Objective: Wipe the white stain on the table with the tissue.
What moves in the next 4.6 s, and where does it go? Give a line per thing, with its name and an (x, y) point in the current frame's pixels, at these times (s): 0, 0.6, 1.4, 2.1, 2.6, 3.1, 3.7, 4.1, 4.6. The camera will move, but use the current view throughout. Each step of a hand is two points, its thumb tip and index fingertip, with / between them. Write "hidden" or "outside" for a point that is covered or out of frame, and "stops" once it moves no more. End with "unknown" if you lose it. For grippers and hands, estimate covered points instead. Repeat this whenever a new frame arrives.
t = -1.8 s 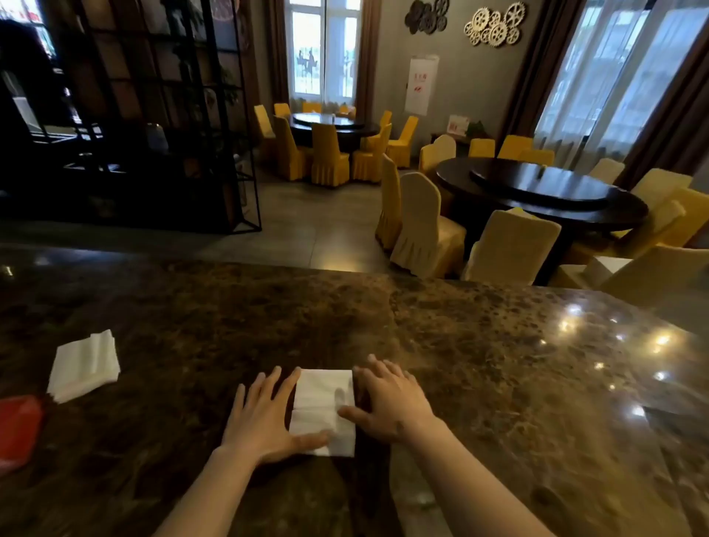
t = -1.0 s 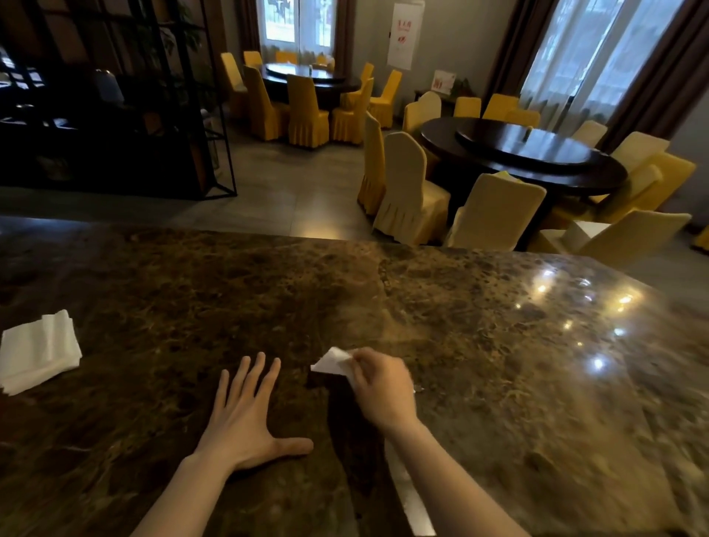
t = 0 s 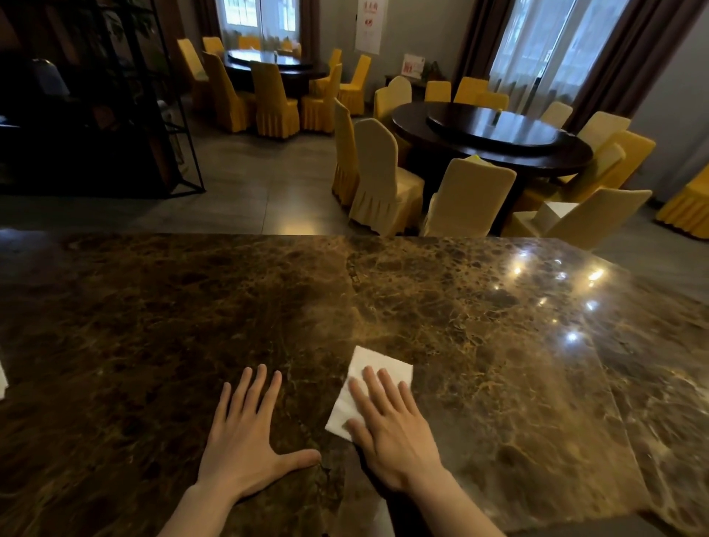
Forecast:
white paper tissue: (369, 394) (424, 379) (390, 384) (429, 378) (413, 380) (469, 362) (468, 367) (470, 370) (420, 387)
right hand: (352, 416)/(358, 374) (405, 392)/(419, 359) (395, 386)/(390, 400) (397, 406)/(408, 371) (411, 416)/(404, 375) (473, 372)/(467, 359) (455, 393)/(465, 358) (454, 392)/(465, 358) (408, 427)/(407, 387)

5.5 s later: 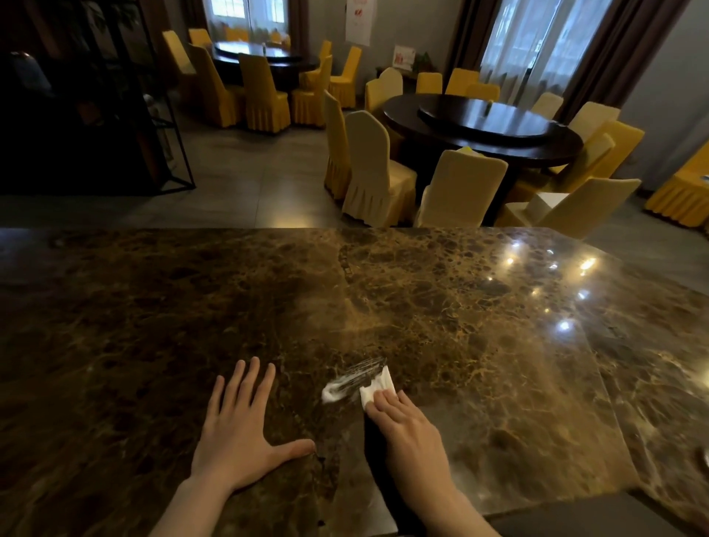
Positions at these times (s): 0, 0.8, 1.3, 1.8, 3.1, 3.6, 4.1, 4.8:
white paper tissue: (378, 389) (365, 394) (366, 361) (365, 392) (396, 364) (376, 370) (311, 386) (360, 397)
right hand: (371, 451)/(363, 422) (371, 415)/(360, 410) (373, 376)/(354, 365) (363, 415)/(360, 408) (403, 373)/(390, 373) (379, 377)/(372, 386) (319, 393)/(302, 386) (357, 412)/(354, 415)

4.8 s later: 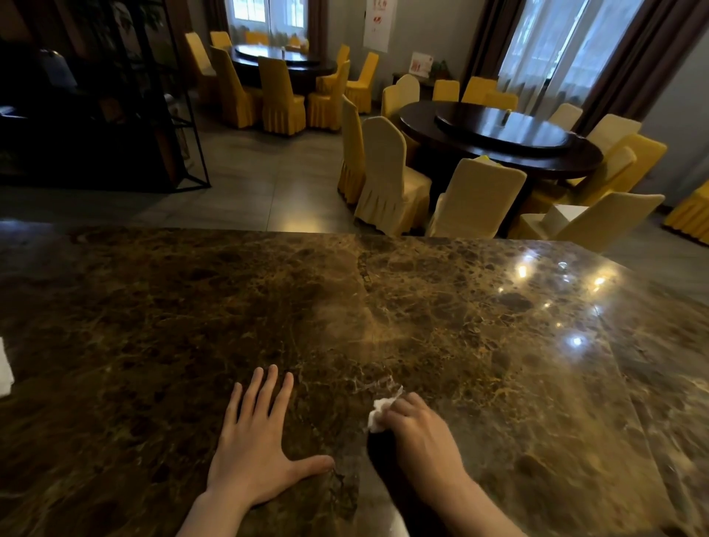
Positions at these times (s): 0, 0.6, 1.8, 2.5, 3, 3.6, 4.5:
white paper tissue: (382, 413) (406, 379) (410, 387) (378, 392) (434, 389) (436, 410) (448, 378)
right hand: (379, 429)/(375, 431) (407, 394)/(399, 390) (417, 398)/(404, 395) (383, 399)/(379, 399) (439, 396)/(433, 387) (446, 407)/(431, 384) (456, 381)/(450, 389)

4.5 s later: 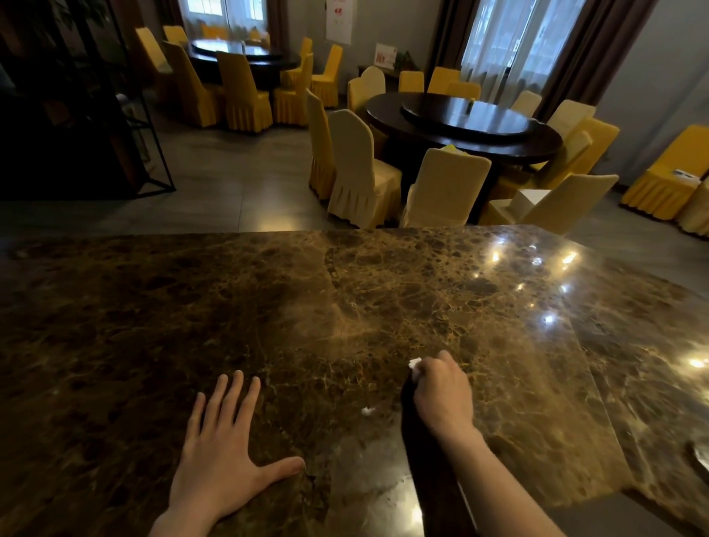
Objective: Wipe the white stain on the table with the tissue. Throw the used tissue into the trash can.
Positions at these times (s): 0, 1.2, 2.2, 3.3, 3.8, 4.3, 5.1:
white paper tissue: (417, 368) (400, 381) (404, 366) (287, 401) (321, 444) (352, 427) (400, 449)
left hand: (303, 457)/(249, 370) (301, 457)/(252, 373) (304, 456)/(250, 373) (301, 457)/(248, 372) (302, 458)/(248, 372) (303, 457)/(250, 372) (308, 467)/(265, 379)
right hand: (424, 370)/(419, 379) (405, 390)/(400, 393) (409, 376)/(403, 381) (299, 413)/(295, 412) (324, 463)/(325, 463) (359, 435)/(354, 441) (409, 453)/(403, 454)

